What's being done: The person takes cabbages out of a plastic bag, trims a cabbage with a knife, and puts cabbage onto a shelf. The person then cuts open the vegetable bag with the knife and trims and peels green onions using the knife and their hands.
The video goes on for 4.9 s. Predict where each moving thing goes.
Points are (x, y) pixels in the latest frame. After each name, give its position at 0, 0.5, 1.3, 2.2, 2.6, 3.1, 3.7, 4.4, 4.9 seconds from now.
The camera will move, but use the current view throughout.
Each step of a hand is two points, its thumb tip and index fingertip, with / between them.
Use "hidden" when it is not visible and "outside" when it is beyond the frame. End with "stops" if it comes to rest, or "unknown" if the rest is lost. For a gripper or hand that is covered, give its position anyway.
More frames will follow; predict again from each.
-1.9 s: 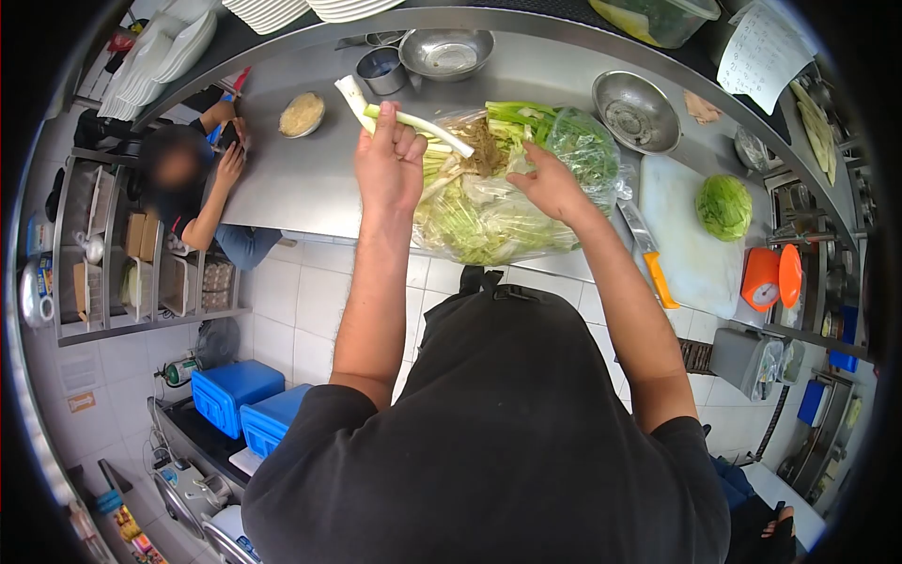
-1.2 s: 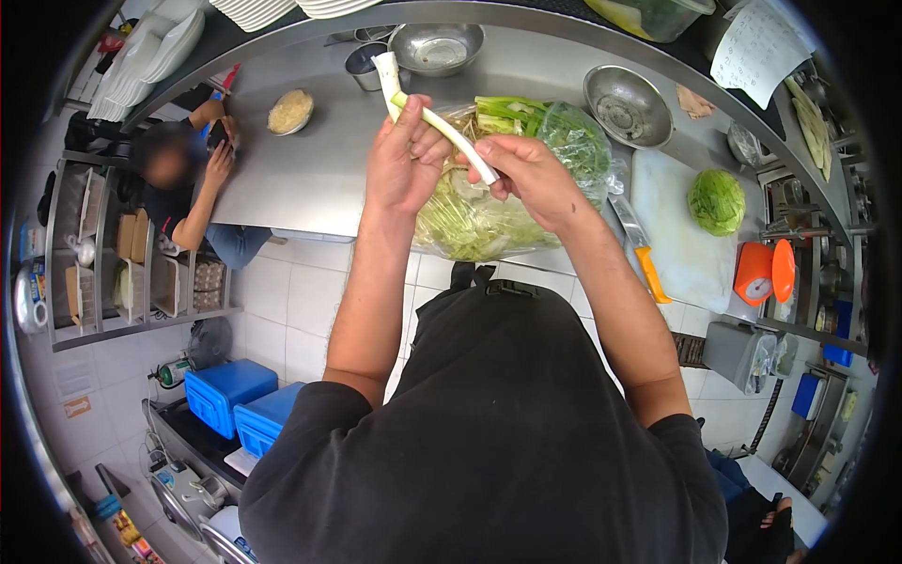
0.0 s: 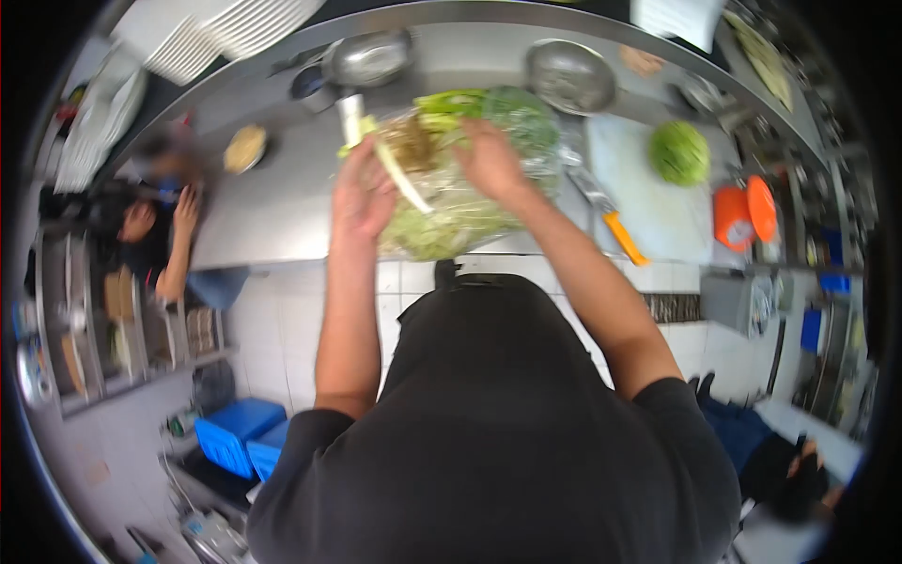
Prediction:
slender green onion stalk: (399, 176) (511, 172) (650, 209) stops
thick green onion stalk: (351, 127) (408, 146) (437, 167) (450, 156) (452, 154) (415, 157) (420, 150) (418, 152) (383, 157)
left hand: (365, 139)/(373, 140) (435, 155)/(446, 157) (437, 171)/(465, 168) (439, 176)/(440, 162) (443, 175)/(446, 166) (406, 161)/(426, 152) (420, 175)/(419, 145) (395, 163)/(411, 168) (370, 171)/(391, 171)
right hand: (453, 141)/(461, 120) (524, 199)/(521, 196) (499, 146)/(499, 136) (460, 138)/(460, 137) (460, 144)/(462, 140) (450, 157)/(452, 153) (424, 152)/(420, 157) (443, 145)/(441, 149) (441, 148)/(451, 142)

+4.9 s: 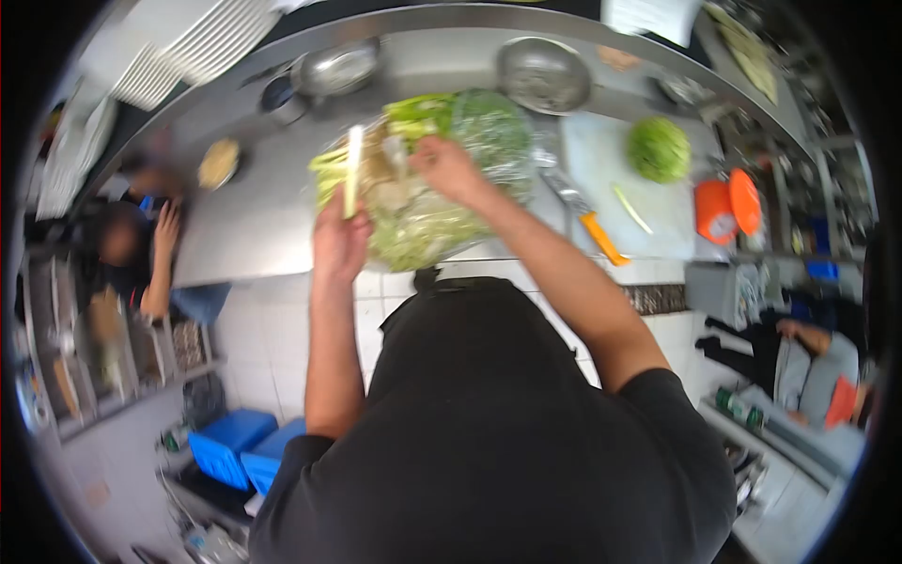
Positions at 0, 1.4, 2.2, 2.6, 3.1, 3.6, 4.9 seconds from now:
thick green onion stalk: (352, 169) (642, 207) stops
knife with orange handle: (581, 209) (581, 209) (572, 212) (579, 249) (444, 221) (442, 210) (409, 197)
pale green onion stalk: hidden (352, 185) (366, 190) (354, 200) (355, 204) (363, 204) (366, 196)
left hand: (336, 188)/(358, 187) (346, 190)/(345, 182) (369, 205)/(365, 191) (358, 215)/(358, 190) (363, 211)/(355, 195) (370, 213)/(361, 194) (374, 197)/(372, 186)
right hand: (409, 158)/(419, 151) (614, 202)/(617, 195) (583, 236)/(599, 214) (602, 287)/(609, 290) (486, 247)/(499, 238) (483, 234)/(501, 230) (437, 218)/(454, 215)

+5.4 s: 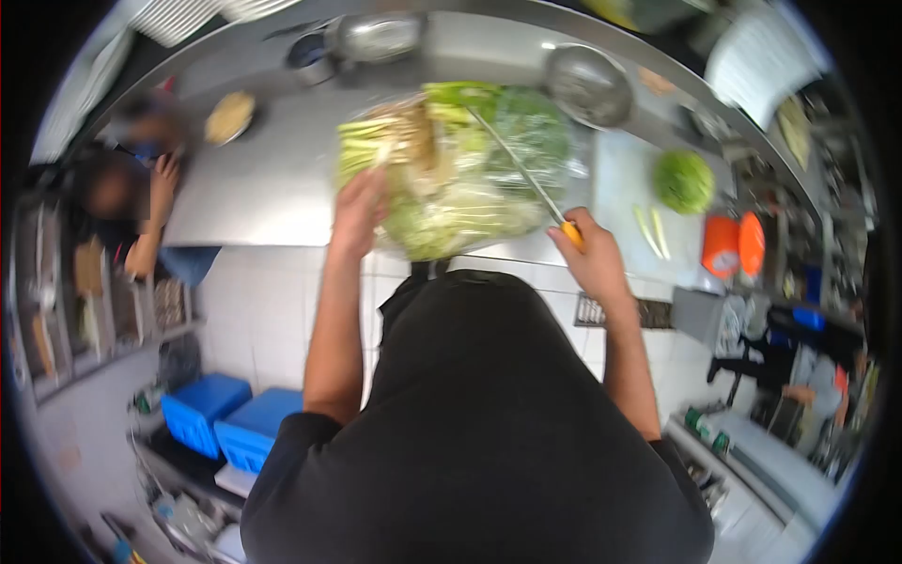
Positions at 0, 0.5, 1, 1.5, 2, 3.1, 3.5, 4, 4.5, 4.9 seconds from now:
knife with orange handle: (536, 186) (619, 230) (622, 222) stops
pale green onion stalk: (378, 166) (407, 160) (416, 164) (415, 162) (420, 158) (430, 166) (429, 164) (425, 167) (420, 163) (419, 173)
left hand: (381, 173)/(386, 170) (395, 155)/(411, 163) (404, 157)/(417, 159) (413, 165)/(420, 158) (416, 161)/(424, 153) (425, 170)/(437, 162) (423, 168)/(435, 158) (419, 164)/(437, 161) (443, 171)/(441, 167) (419, 169)/(431, 174)
right hand: (554, 232)/(570, 226) (617, 263)/(632, 258) (507, 192)/(511, 180) (430, 146)/(429, 148) (437, 143)/(433, 145) (459, 132)/(446, 149) (446, 148)/(441, 154) (453, 149)/(446, 155) (448, 149)/(451, 161) (445, 157)/(447, 164)

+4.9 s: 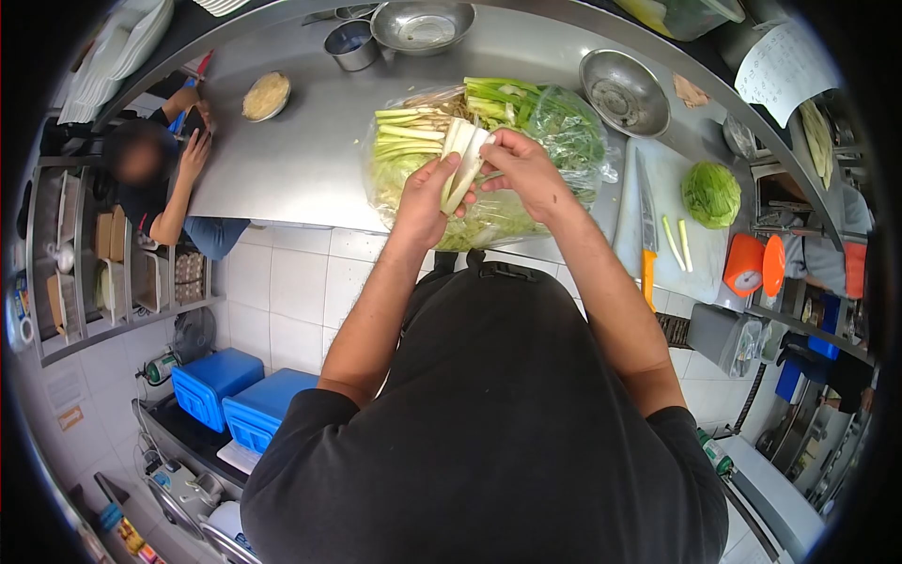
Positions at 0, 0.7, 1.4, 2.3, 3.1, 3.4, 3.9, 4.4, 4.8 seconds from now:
knife with orange handle: (648, 231) (648, 231) (648, 231) (648, 231) (648, 231) (648, 231) (648, 230) (619, 247) (520, 214)
pale green onion stalk: (455, 161) (444, 163) (444, 186) (460, 175) (683, 235) stops
green onion outer layer: hidden (473, 170) (474, 179) (478, 135) (490, 145) stops
left hand: (456, 158)/(467, 164) (453, 171)/(461, 170) (441, 192)/(461, 187) (459, 184)/(471, 186) (468, 183)/(462, 177) (401, 152)/(405, 136) (413, 146)/(413, 136) (423, 161)/(417, 148) (428, 165)/(427, 149)
right hand: (481, 148)/(484, 155) (485, 149)/(484, 152) (489, 147)/(489, 144) (486, 157)/(491, 153) (691, 239)/(688, 242) (687, 248)/(701, 245) (643, 266)/(665, 251) (619, 287)/(631, 272) (555, 263)/(566, 251)

